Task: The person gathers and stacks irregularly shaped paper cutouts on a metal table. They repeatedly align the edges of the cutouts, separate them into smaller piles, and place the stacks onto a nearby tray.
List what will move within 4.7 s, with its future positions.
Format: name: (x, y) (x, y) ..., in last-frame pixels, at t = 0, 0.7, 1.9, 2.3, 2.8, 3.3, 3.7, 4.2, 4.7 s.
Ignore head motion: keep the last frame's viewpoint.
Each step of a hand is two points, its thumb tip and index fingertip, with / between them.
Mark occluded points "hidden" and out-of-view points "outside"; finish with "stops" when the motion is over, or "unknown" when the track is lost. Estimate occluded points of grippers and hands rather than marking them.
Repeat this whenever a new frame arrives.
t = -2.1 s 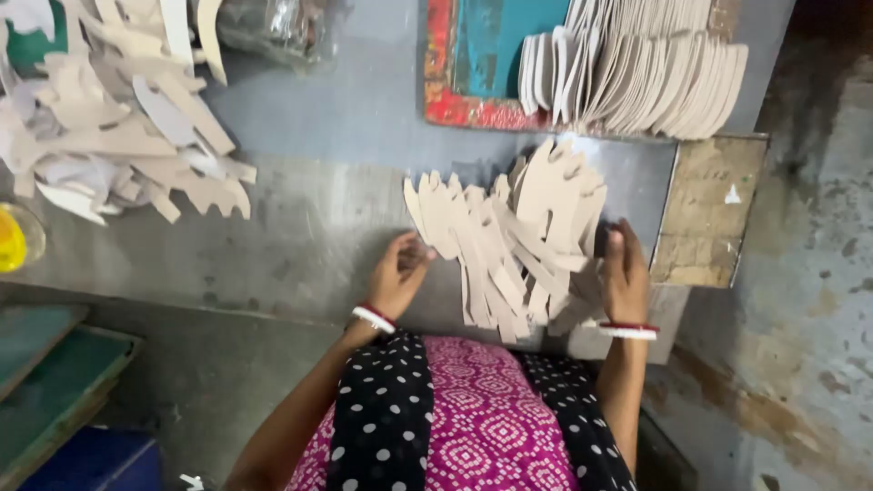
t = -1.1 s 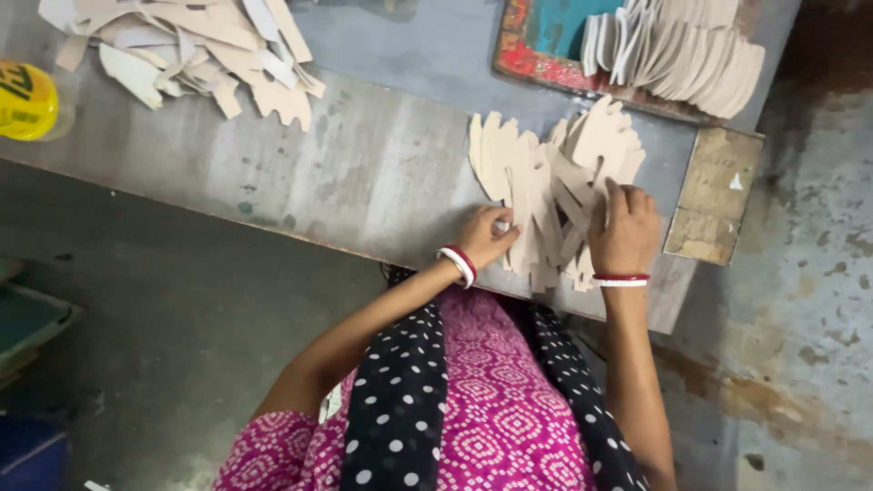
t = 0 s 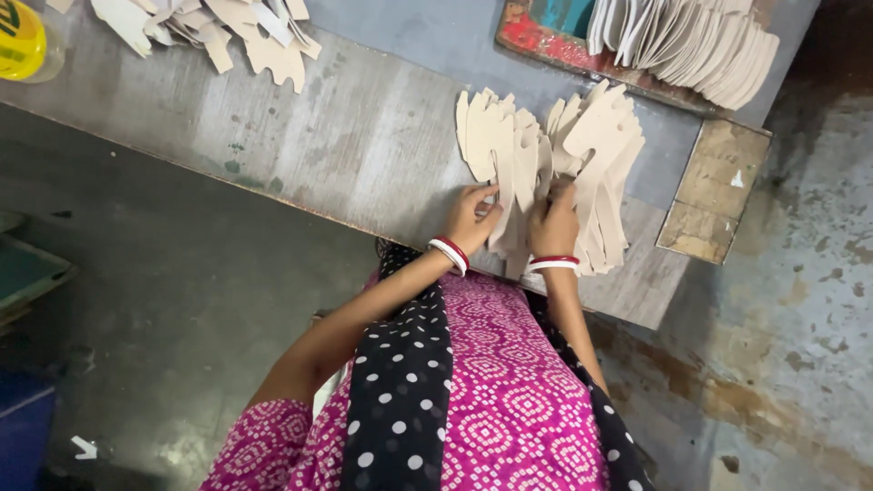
first bunch of beige paper cutouts: (507, 157) (498, 150) (499, 160) (491, 148) (498, 164) (495, 156) (496, 151) (495, 146) (495, 118)
left hand: (501, 207)/(499, 189) (497, 196)/(495, 205) (467, 164)/(531, 77) (442, 117)/(442, 70) (493, 152)/(503, 112) (478, 156)/(488, 105) (486, 164)/(485, 101) (482, 156)/(483, 94) (474, 172)/(450, 142)
right hand: (544, 201)/(554, 186) (497, 181)/(533, 173) (538, 162)/(547, 168) (504, 158)/(489, 174) (512, 233)/(512, 257) (494, 174)/(527, 145) (487, 161)/(511, 154) (480, 153)/(499, 132) (486, 135)/(497, 113)

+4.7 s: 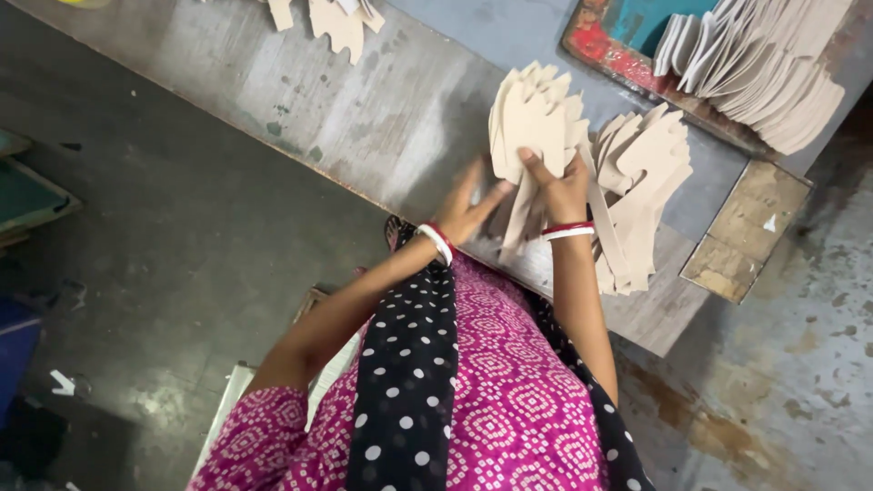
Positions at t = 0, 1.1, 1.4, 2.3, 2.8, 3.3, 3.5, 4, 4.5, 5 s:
first bunch of beige paper cutouts: (533, 139) (472, 102) (486, 123) (548, 143) (527, 151) (490, 136) (485, 128) (486, 137) (480, 136) (481, 143)
left hand: (505, 188)/(485, 154) (468, 163)/(459, 133) (471, 171)/(472, 147) (518, 181)/(494, 124) (492, 168)/(484, 144) (500, 164)/(489, 108) (499, 154)/(481, 105) (481, 152)/(474, 121) (498, 174)/(493, 117) (496, 183)/(490, 147)
right hand: (524, 154)/(537, 135) (498, 118)/(478, 101) (540, 106)/(504, 91) (534, 171)/(539, 136) (561, 179)/(566, 147) (506, 168)/(525, 109) (513, 150)/(531, 98) (526, 160)/(527, 134) (488, 157)/(518, 129) (503, 170)/(530, 143)

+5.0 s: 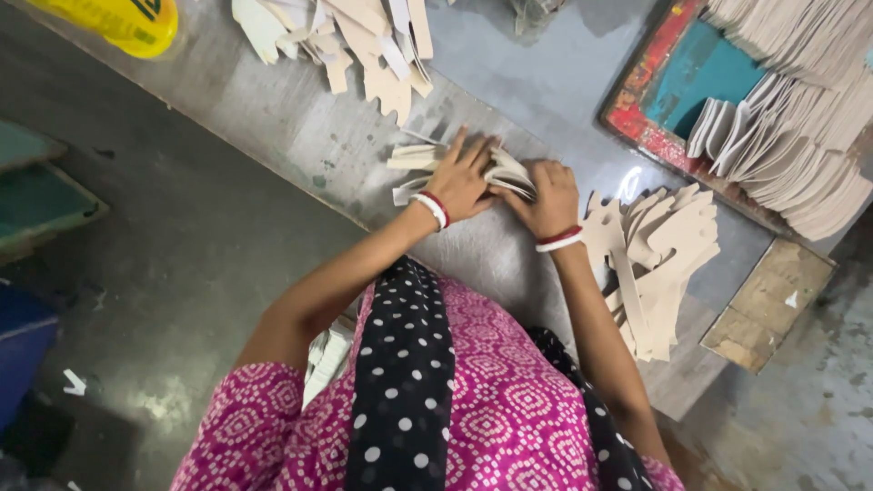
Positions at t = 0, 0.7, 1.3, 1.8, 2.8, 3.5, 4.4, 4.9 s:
left hand: (492, 208)/(489, 173) (500, 143)/(508, 102) (509, 148)/(525, 122) (517, 207)/(508, 134) (483, 188)/(494, 146) (496, 187)/(511, 158) (465, 177)/(479, 161) (456, 162)/(453, 146)
right hand: (499, 195)/(526, 172) (508, 203)/(533, 173) (513, 188)/(523, 165) (495, 197)/(523, 167) (498, 180)/(523, 170) (504, 179)/(526, 163) (519, 178)/(531, 162) (520, 178)/(532, 162)

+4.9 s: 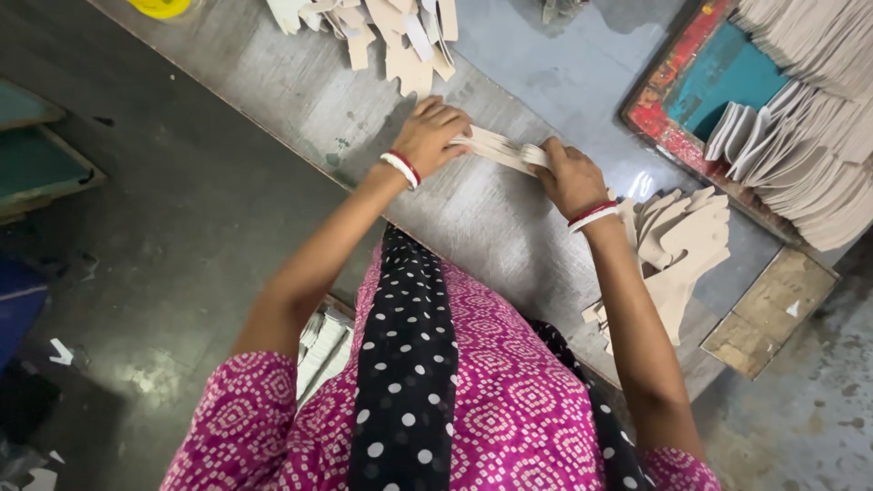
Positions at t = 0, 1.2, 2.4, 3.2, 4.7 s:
first bunch of beige paper cutouts: (496, 147) (511, 155) (541, 177) (702, 243) (775, 99)
left hand: (468, 147)/(466, 130) (495, 160)/(505, 142) (517, 169)/(535, 154) (721, 174)/(729, 140) (714, 211)/(717, 172)
right hand: (532, 167)/(546, 152) (535, 180)/(530, 154) (551, 197)/(552, 161) (701, 259)/(709, 210) (762, 112)/(784, 75)

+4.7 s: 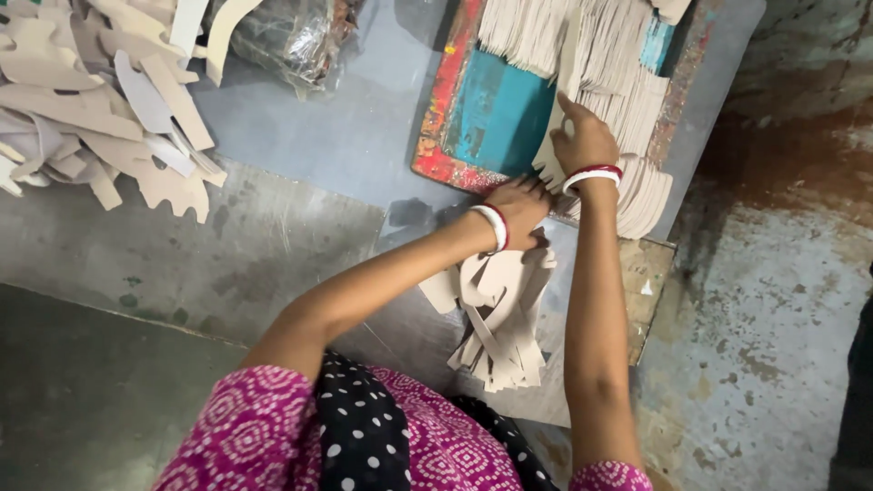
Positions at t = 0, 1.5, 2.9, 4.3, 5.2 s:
first bunch of beige paper cutouts: (562, 116) (566, 68) (556, 98) (569, 96) (569, 88)
left hand: (549, 241)/(543, 197) (540, 99)/(561, 53) (540, 95)/(533, 70) (573, 116)/(553, 94) (558, 101)/(552, 91)
right hand: (556, 131)/(561, 89) (598, 82)/(624, 25) (681, 187)/(672, 173) (618, 122)/(611, 137) (581, 95)/(568, 116)

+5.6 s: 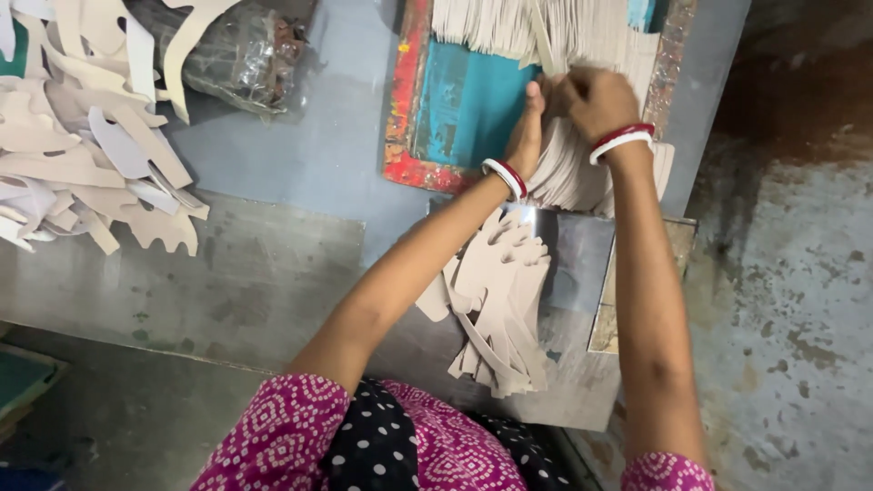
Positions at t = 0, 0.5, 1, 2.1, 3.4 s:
first bunch of beige paper cutouts: (552, 61) (540, 59) (546, 117) hidden hidden
second bunch of beige paper cutouts: (503, 296) (503, 296) (503, 296) (506, 281) (519, 270)
single long-tailed beige cutout: (441, 293) (441, 293) (441, 293) (426, 314) hidden
left hand: (527, 91)/(538, 75) (543, 106)/(538, 79) (519, 126)/(515, 99) (414, 309)/(413, 286) (447, 266)/(421, 235)
right hand: (553, 81)/(559, 91) (559, 29)/(560, 17) (595, 57)/(604, 49) (491, 300)/(502, 268) (579, 287)/(610, 267)

